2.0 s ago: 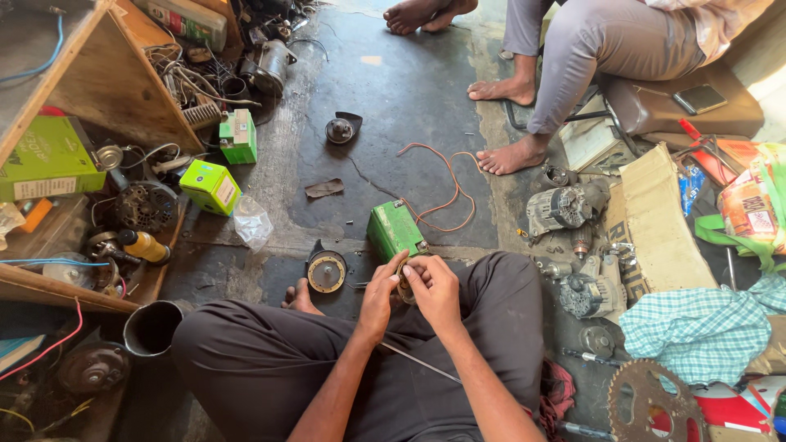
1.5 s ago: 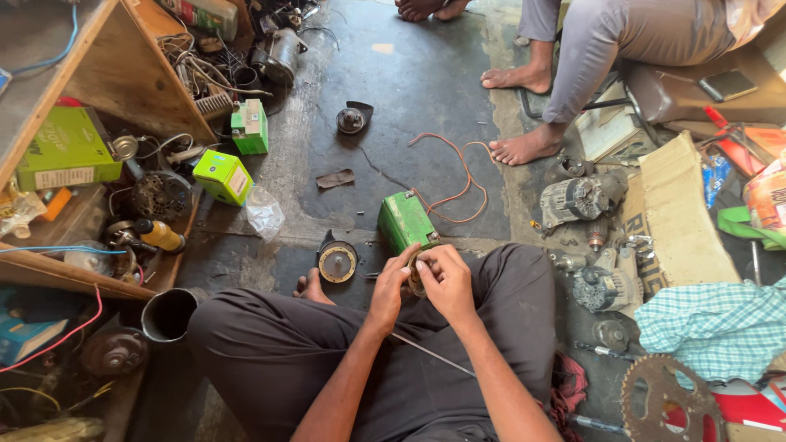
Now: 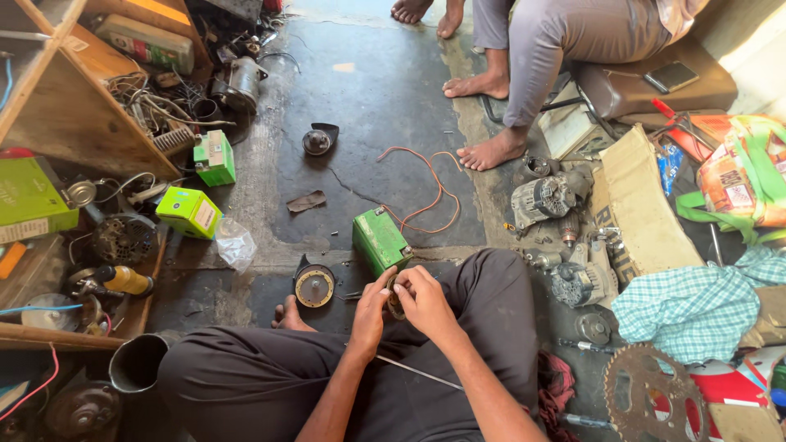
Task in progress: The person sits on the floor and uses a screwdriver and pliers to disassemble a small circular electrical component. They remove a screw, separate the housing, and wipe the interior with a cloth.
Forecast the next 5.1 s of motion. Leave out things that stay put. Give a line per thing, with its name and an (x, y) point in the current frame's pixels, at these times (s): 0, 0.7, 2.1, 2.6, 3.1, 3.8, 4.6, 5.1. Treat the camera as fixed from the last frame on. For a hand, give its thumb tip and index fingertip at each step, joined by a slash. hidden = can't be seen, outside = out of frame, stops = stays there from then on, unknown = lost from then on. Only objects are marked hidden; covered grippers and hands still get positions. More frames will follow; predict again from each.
round brass horn body: (395, 297) (389, 293) (354, 279) (375, 282) (374, 283) (375, 287) (387, 284) (378, 276)
pink-handled pliers: hidden hidden (443, 273) (453, 283) (415, 287) (416, 287) (414, 308) (417, 309)
left hand: (383, 292)/(394, 270) (374, 283)/(385, 265) (363, 276)/(351, 255) (383, 278)/(375, 257) (383, 281)/(379, 259) (387, 289)/(380, 259) (371, 270)/(394, 272) (372, 292)/(374, 253)
right hand: (397, 287)/(400, 283) (395, 274)/(397, 277) (457, 290)/(443, 282) (458, 326)/(453, 307) (428, 300)/(419, 288) (421, 297)/(421, 286) (420, 315)/(424, 314) (424, 317)/(428, 318)

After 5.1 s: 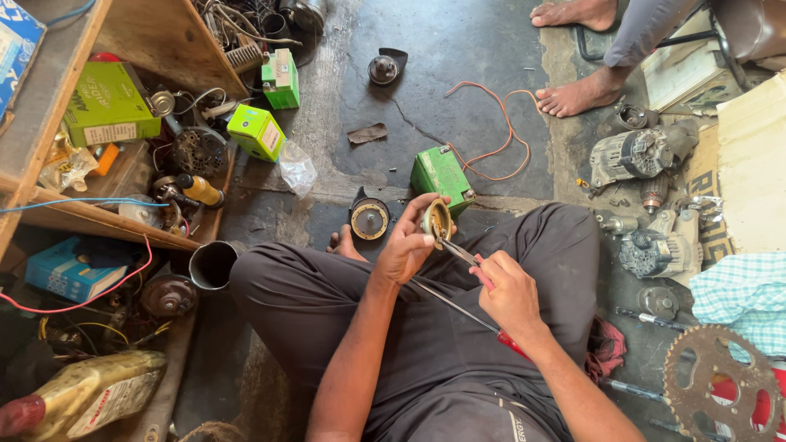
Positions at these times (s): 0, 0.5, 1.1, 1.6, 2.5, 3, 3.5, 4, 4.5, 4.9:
round brass horn body: (436, 222) (429, 249) (442, 241) (422, 229) (455, 234) (455, 238) (455, 241) (433, 257) stops
pink-handled pliers: (472, 262) (467, 281) (485, 264) (503, 252) (488, 243) (489, 243) (485, 246) (466, 259) (464, 260) (454, 260)
left hand: (429, 237)/(435, 198) (422, 217)/(447, 240) (455, 248)/(453, 217) (400, 213)/(430, 207) (455, 255)/(454, 204) (455, 258)/(460, 211) (446, 247)/(458, 215) (424, 228)/(443, 230) (427, 235)/(442, 245) (416, 232)/(423, 236)
right hand: (478, 270)/(483, 272) (468, 288)/(474, 286) (496, 281)/(492, 279) (512, 280)/(502, 269) (494, 255)/(494, 246) (496, 259)/(495, 246) (488, 256)/(497, 247) (469, 264)/(480, 257) (465, 266)/(476, 260) (457, 264)/(467, 262)

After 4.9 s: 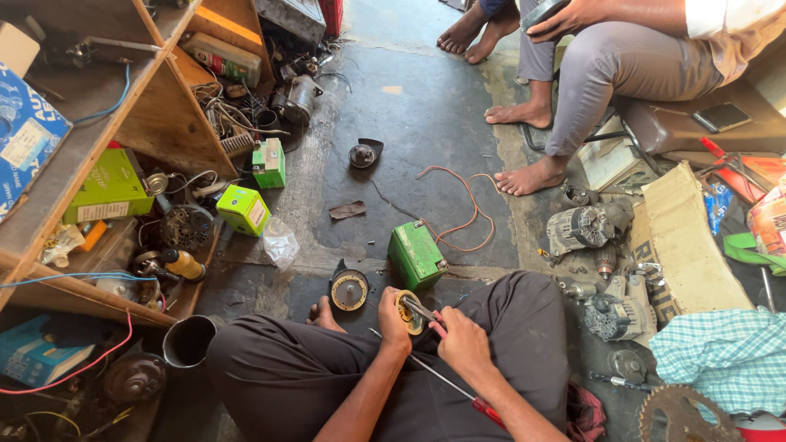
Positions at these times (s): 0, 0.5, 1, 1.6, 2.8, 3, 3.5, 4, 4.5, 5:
round brass horn body: (409, 313) (403, 297) (402, 296) (409, 305) (401, 310) (402, 308) (405, 311) (376, 286) (383, 270) (376, 268)
pink-handled pliers: (431, 318) (423, 317) (427, 296) (433, 296) (425, 308) (425, 308) (425, 314) (441, 305) stops
long red-handled screwdriver: (452, 386) (452, 386) (452, 386) (452, 386) (452, 386) (452, 386) (452, 386) (452, 386) (434, 363) (484, 310)
left hand: (394, 292)/(402, 296) (393, 284)/(400, 285) (387, 276)/(396, 278) (398, 281)/(407, 287) (386, 287)/(390, 297) (386, 287)/(389, 295) (389, 286)/(395, 294) (352, 274)/(371, 263) (365, 267)/(384, 261) (357, 262)/(379, 260)
right hand: (434, 322)/(443, 319) (432, 324)/(430, 319) (433, 304)/(434, 293) (440, 301)/(438, 291) (429, 312)/(434, 305) (428, 314)/(433, 307) (428, 318)/(433, 314) (442, 310)/(452, 295) (478, 422)/(482, 392) (534, 378)/(523, 354)

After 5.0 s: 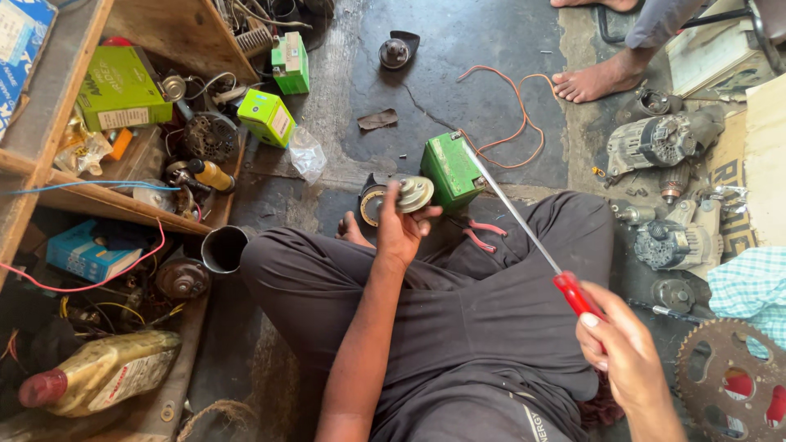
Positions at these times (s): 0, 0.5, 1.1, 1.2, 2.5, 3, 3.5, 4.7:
round brass horn body: (414, 194) (401, 188) (402, 191) (403, 191) (405, 191) (416, 206) (422, 207) (405, 190)
long red-handled screwdriver: (544, 253) (517, 282) (512, 281) (513, 281) (509, 281) (505, 304) (505, 310) (488, 335)
left hand: (393, 187)/(417, 186) (421, 198)/(409, 182) (422, 198)/(410, 183) (422, 198)/(409, 183) (421, 199)/(410, 186) (415, 197)/(411, 207) (423, 199)/(416, 213) (396, 180)/(408, 173)
right hand: (583, 320)/(572, 294) (563, 337)/(566, 308) (553, 336)/(557, 308) (555, 336)/(557, 308) (549, 337)/(556, 309) (536, 362)/(540, 335) (535, 363)/(530, 339) (565, 139)/(582, 111)

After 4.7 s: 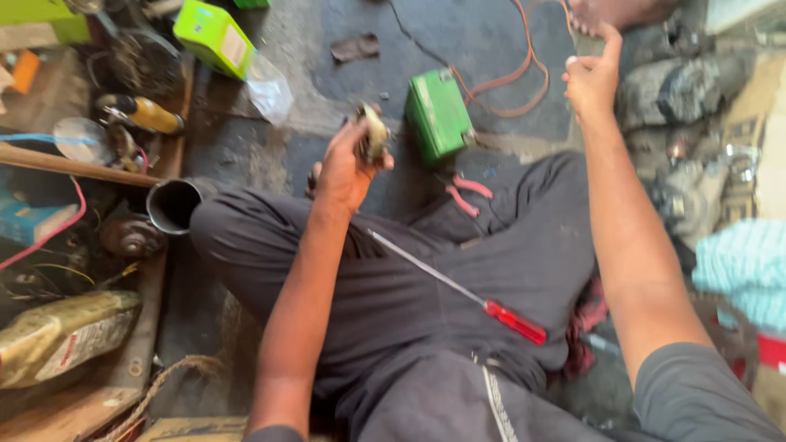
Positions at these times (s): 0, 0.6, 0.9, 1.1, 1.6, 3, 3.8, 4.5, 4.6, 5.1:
round brass horn body: (371, 135) (378, 148) (380, 150) (381, 148) (369, 146) (393, 165) (394, 165) stops
thin orange wire: (545, 76) (489, 80) (509, 130) (502, 122) hidden (479, 141) (478, 144) (490, 149) stops
left hand: (359, 123)/(375, 113) (371, 144)/(373, 137) (379, 150)/(376, 142) (379, 148)/(377, 140) (359, 140)/(379, 130) (413, 172)/(380, 159) (415, 175)/(393, 158) (426, 173)/(391, 155) stops
right hand: (573, 65)/(602, 28) (490, 120)/(481, 109) (520, 96)/(516, 84) (520, 95)/(516, 92) (467, 153)/(457, 152) (437, 169)/(439, 155) (431, 165)/(432, 163) stops

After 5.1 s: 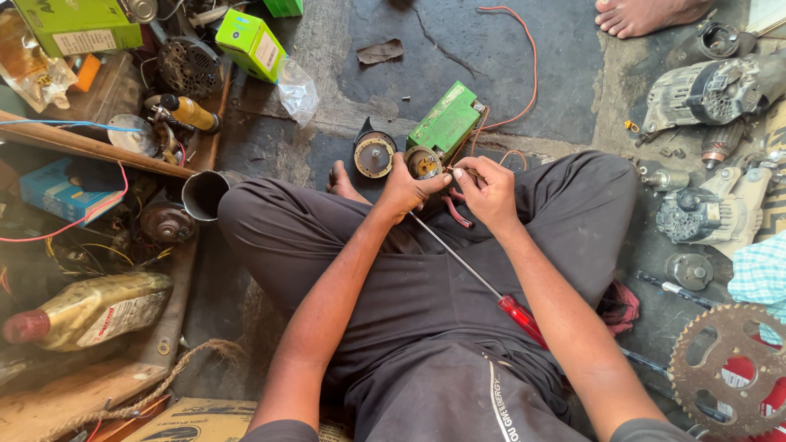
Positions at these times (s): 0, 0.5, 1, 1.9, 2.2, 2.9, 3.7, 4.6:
round brass horn body: (422, 165) (422, 166) (422, 168) (467, 196) (502, 209) (499, 240) (495, 314) (495, 314)
black horn housing with diaphragm disc: (373, 153) (373, 153) (373, 153) (373, 153) (373, 153) (384, 126) (456, 183) (493, 208)
right hand: (458, 171)/(459, 167) (458, 171)/(459, 166) (472, 163)/(474, 159) (487, 205)/(479, 184) (516, 206)/(502, 198) (511, 238)/(504, 229) (517, 253)/(523, 229) (514, 206)/(516, 181)

